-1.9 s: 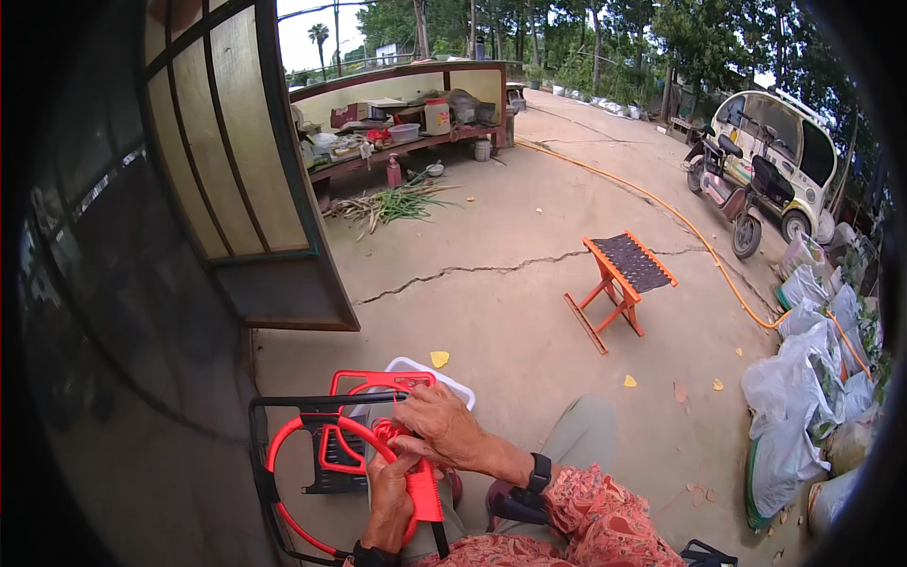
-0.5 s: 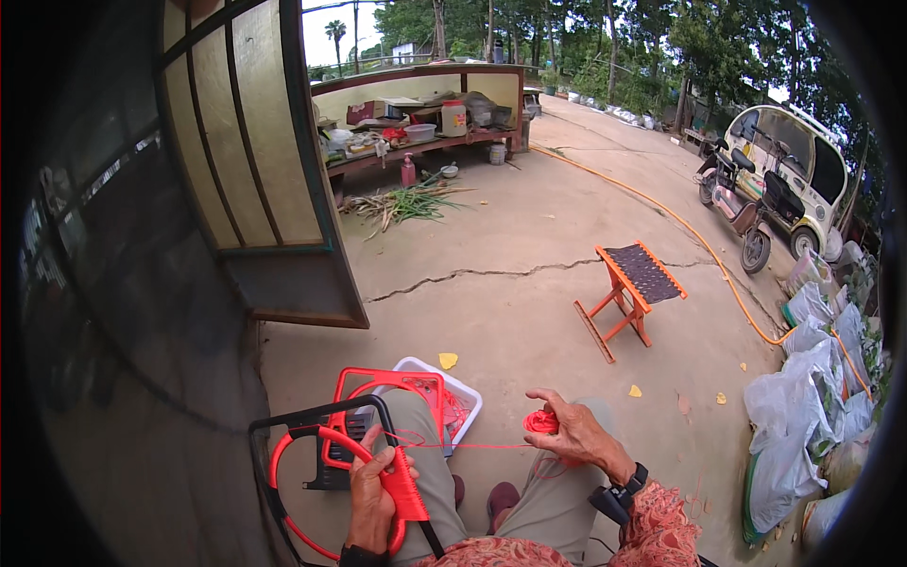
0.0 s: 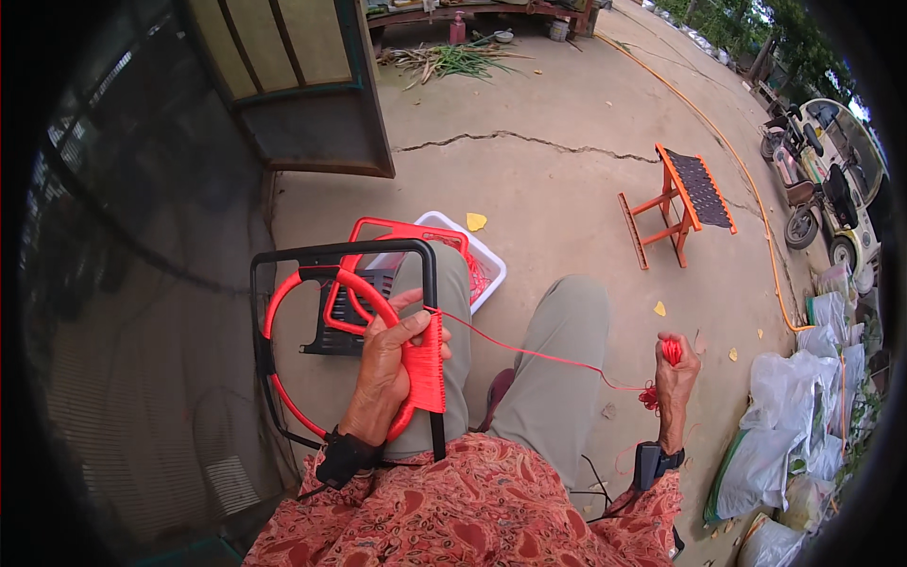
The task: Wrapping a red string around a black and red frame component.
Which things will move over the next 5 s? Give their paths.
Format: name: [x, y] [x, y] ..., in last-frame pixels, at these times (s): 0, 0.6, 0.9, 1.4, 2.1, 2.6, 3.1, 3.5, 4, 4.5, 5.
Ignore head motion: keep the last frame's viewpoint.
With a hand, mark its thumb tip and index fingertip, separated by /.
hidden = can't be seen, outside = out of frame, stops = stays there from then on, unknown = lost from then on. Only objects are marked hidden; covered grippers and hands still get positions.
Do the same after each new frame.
black frame with red ring: [347, 349] [354, 347] [364, 343] [362, 348] [339, 356] [342, 352] [336, 359] [325, 360] [339, 353] [348, 355] [347, 351]
bundle of red string: [663, 369] [501, 363] [501, 367] [523, 364] [561, 382] [514, 274] [391, 312] [390, 273] [495, 276] [414, 249] [430, 267]
left hand: [424, 313]/[418, 292] [439, 331]/[436, 323] [438, 327]/[438, 326] [435, 333]/[439, 332] [425, 327]/[428, 316] [434, 331]/[436, 316] [417, 325]/[416, 316] [422, 325]/[423, 319] [451, 334]/[442, 304] [431, 325]/[435, 308] [418, 323]/[419, 309]
right hand: [659, 344]/[663, 338] [477, 338]/[477, 354] [478, 342]/[483, 360] [505, 337]/[508, 350] [560, 340]/[556, 340] [476, 266]/[504, 231] [419, 319]/[412, 295] [422, 289]/[417, 269] [428, 308]/[427, 296] [413, 302]/[407, 287] [476, 346]/[476, 341]

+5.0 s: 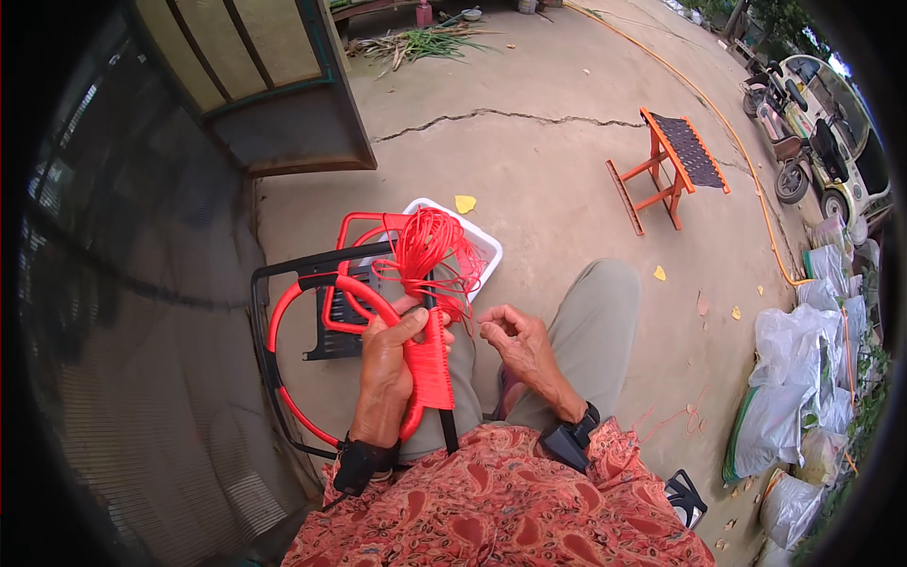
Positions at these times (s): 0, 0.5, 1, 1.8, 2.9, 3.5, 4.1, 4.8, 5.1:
bundle of red string: [427, 252] [414, 252] [408, 250] [439, 249] [541, 285] [691, 329] [482, 332] [495, 331] [469, 318]
left hand: [422, 312]/[420, 296] [417, 315]/[413, 297] [413, 315]/[412, 304] [434, 317]/[429, 298] [442, 318]/[435, 291] [405, 314]/[400, 299] [422, 323]/[419, 310] [403, 319]/[407, 323] [415, 324]/[419, 323]
right hand: [483, 328]/[482, 323] [461, 312]/[451, 297] [480, 319]/[475, 315] [468, 302]/[447, 310] [606, 248]/[580, 258] [692, 294]/[693, 296] [458, 328]/[462, 333] [464, 312]/[470, 324] [439, 311]/[449, 317]

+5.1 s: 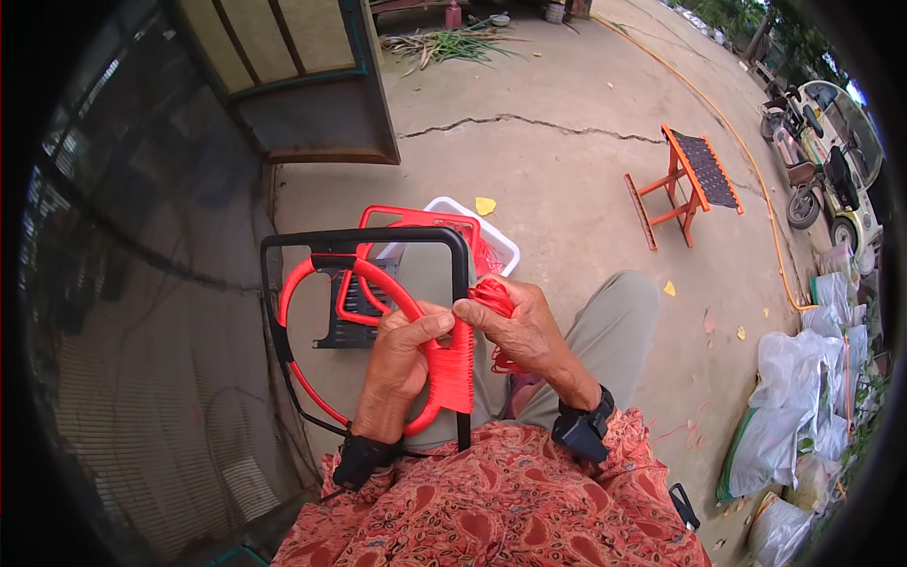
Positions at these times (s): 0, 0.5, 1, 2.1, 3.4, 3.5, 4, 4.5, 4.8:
bundle of red string: [496, 312] [498, 319] [521, 377] [478, 274] [438, 289] [438, 289] [464, 293] [454, 283] [452, 292]
left hand: [441, 314]/[444, 314] [451, 303]/[468, 299] [440, 301]/[453, 309] [471, 310]/[482, 310] [459, 307]/[461, 307] [459, 307]/[461, 309] [470, 305]/[475, 307] [478, 312]/[474, 295] [472, 308]/[466, 291]
right hand: [467, 302]/[476, 309] [466, 311]/[473, 319] [511, 337]/[508, 347] [483, 286]/[486, 271] [488, 319]/[482, 319] [493, 317]/[488, 318] [531, 254]/[526, 246] [462, 303]/[463, 267] [460, 302]/[460, 284]

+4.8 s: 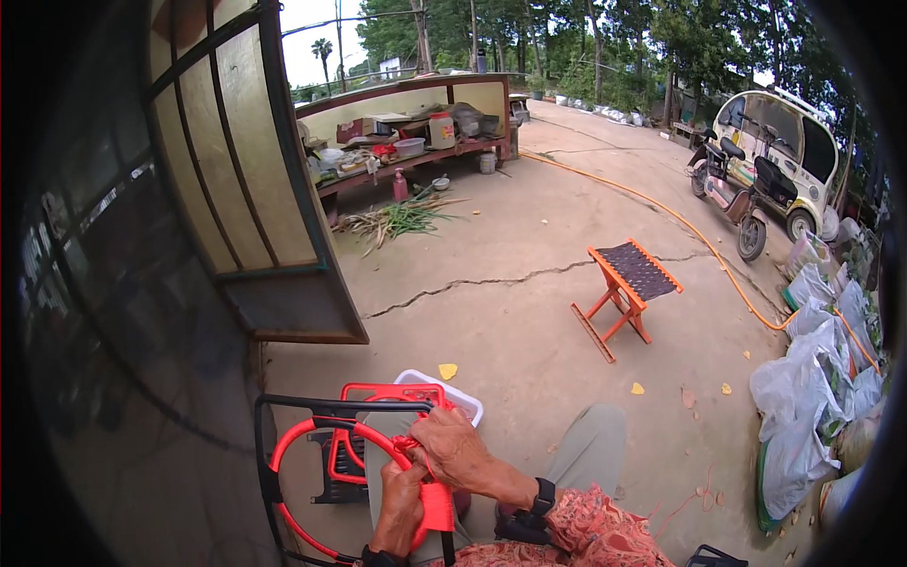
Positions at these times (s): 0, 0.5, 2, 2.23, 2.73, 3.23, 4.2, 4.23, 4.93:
bundle of red string: [410, 447] [439, 436] [465, 473] [468, 480] [474, 481] [477, 481] [484, 459] [477, 448] [462, 404]
left hand: [430, 457]/[424, 445] [422, 459]/[405, 429] [394, 456]/[395, 449] [391, 452]/[398, 450] [397, 455]/[403, 462] [405, 459]/[410, 464] [401, 453]/[410, 453] [403, 453]/[412, 453] [428, 455]/[429, 448]
right hand: [417, 453]/[415, 440] [464, 405]/[465, 407] [447, 455]/[454, 467] [451, 462]/[461, 474] [459, 466]/[467, 475] [464, 462]/[471, 473] [482, 479]/[483, 467] [477, 466]/[481, 452] [415, 444]/[413, 430]

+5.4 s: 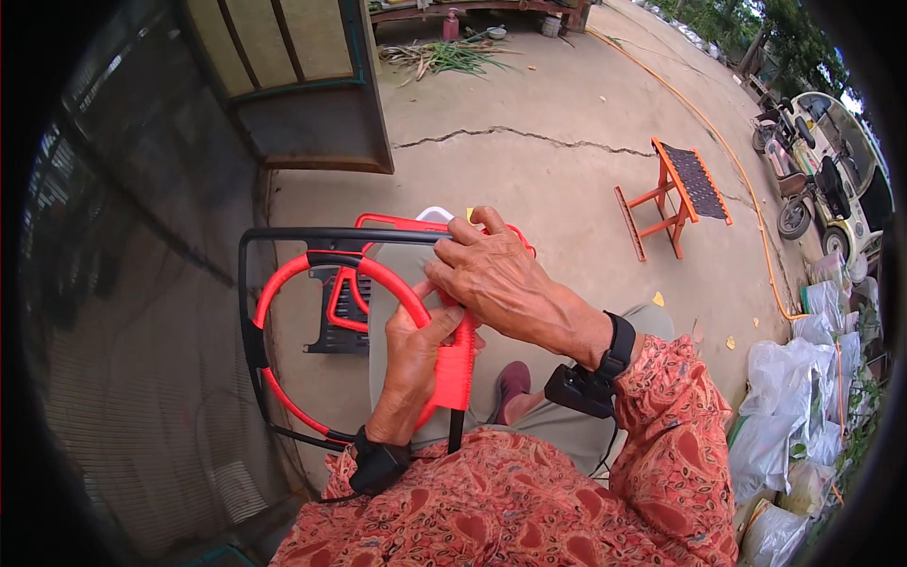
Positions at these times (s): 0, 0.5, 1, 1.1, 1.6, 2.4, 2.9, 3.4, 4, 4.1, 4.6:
bundle of red string: [513, 241] [464, 243] [474, 248] [469, 246] [565, 289] [587, 330] [498, 322] [489, 350] [488, 319] stops
left hand: [460, 307]/[446, 282] [452, 308]/[438, 284] [459, 316]/[445, 288] [457, 315]/[442, 285] [450, 311]/[436, 280] [426, 308]/[421, 297] [438, 312]/[436, 300] [427, 311]/[431, 299] [428, 316]/[436, 325] stops
right hand: [455, 292]/[449, 278] [502, 305]/[498, 293] [471, 310]/[453, 297] [480, 299]/[464, 286] [608, 268]/[583, 263] [571, 313]/[571, 305] [478, 303]/[477, 321] [467, 340]/[466, 351] [459, 307]/[458, 305] stops

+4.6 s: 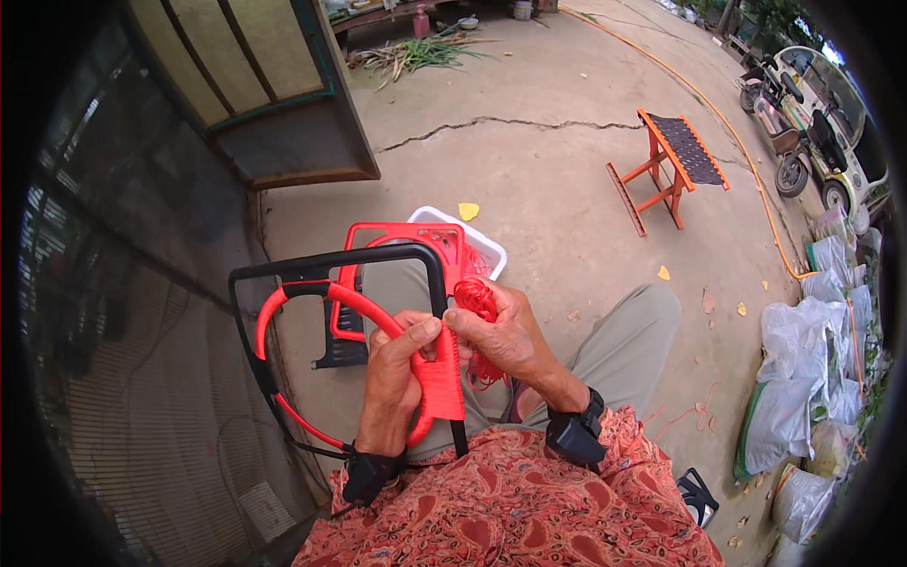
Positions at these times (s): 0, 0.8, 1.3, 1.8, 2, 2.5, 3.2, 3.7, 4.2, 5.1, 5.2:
black frame with red ring: [349, 354] [366, 361] [304, 393] [347, 363] [355, 359] [368, 355] [366, 354] [359, 347] [362, 349] [358, 354] [358, 356]
bundle of red string: [478, 318] [494, 358] [408, 367] [699, 269] [701, 261] [616, 241] [431, 310] [427, 303] [421, 317] [548, 301] [561, 301]
left hand: [429, 323]/[434, 329] [375, 308]/[381, 311] [296, 345]/[310, 341] [393, 306]/[399, 313] [406, 314]/[407, 322] [442, 322]/[446, 323] [447, 321]/[445, 302] [445, 310]/[442, 291] [455, 328]/[449, 307] [425, 315]/[408, 277] [421, 313]/[405, 278]
right hand: [450, 307]/[455, 314] [499, 380]/[489, 376] [413, 390]/[399, 356] [726, 248]/[711, 240] [730, 248]/[717, 241] [620, 240]/[605, 240] [487, 302]/[487, 273] [546, 259]/[549, 262] [428, 335]/[431, 300] [523, 303]/[542, 280] [537, 302]/[556, 280]

